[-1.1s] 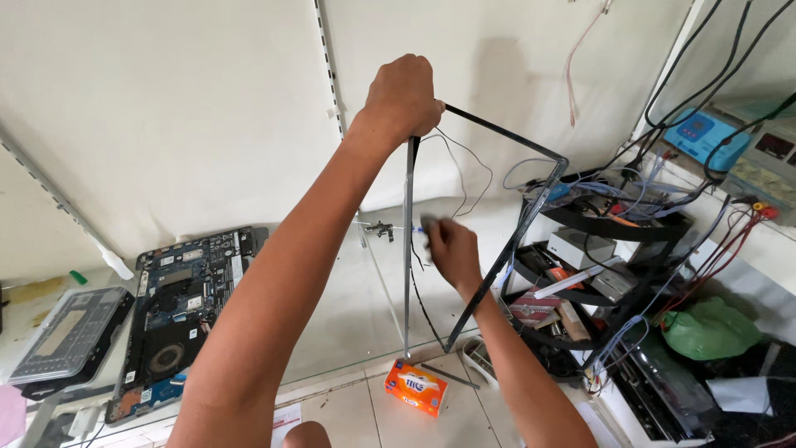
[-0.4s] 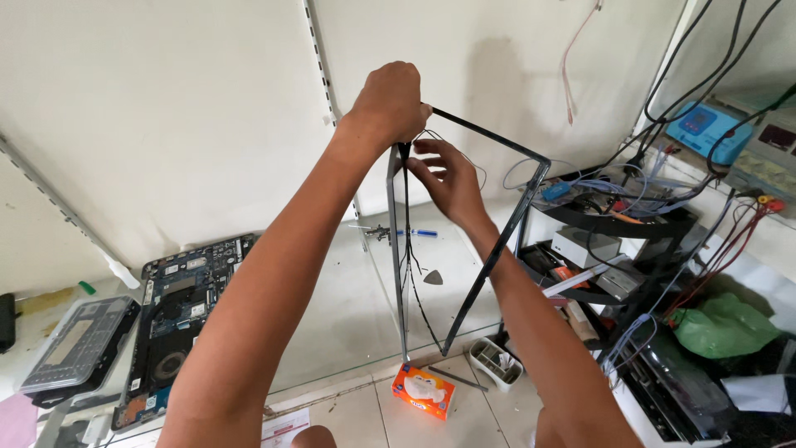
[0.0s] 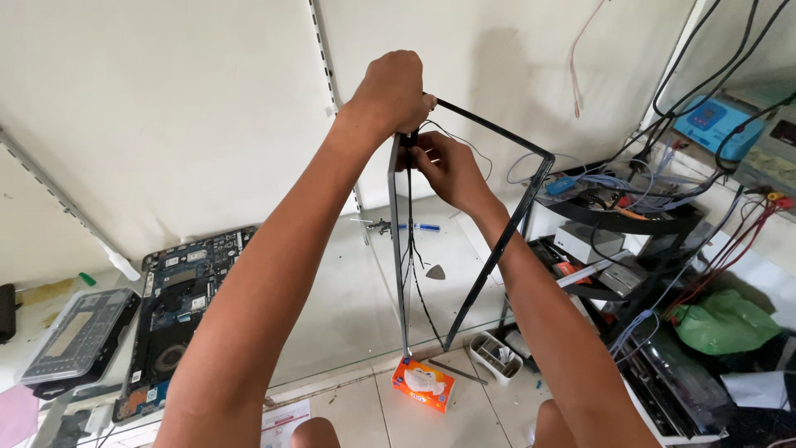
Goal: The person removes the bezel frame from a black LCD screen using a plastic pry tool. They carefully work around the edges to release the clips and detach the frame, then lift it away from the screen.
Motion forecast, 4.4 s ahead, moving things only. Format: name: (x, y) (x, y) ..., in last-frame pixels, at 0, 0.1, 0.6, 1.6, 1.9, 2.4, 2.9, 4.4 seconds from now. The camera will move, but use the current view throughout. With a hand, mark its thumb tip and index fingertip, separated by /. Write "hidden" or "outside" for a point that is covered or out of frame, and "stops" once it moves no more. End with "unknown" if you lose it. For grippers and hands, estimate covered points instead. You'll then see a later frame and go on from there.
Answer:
grey triangular plastic pry tool: (435, 273) (435, 273) (435, 273) (435, 273) (435, 273) (436, 271) (419, 233) hidden
left hand: (428, 101)/(407, 100) (429, 101)/(409, 98) (434, 103)/(412, 107) (431, 107)/(415, 121) (439, 106)/(415, 116) (423, 103)/(401, 118) (428, 105)/(412, 120) (408, 107)/(406, 114)
right hand: (416, 148)/(408, 149) (417, 149)/(411, 154) (415, 157)/(411, 154) (417, 175)/(413, 166) (437, 252)/(435, 252) (432, 270)/(437, 265) (420, 236)/(427, 242) (401, 163)/(410, 169)

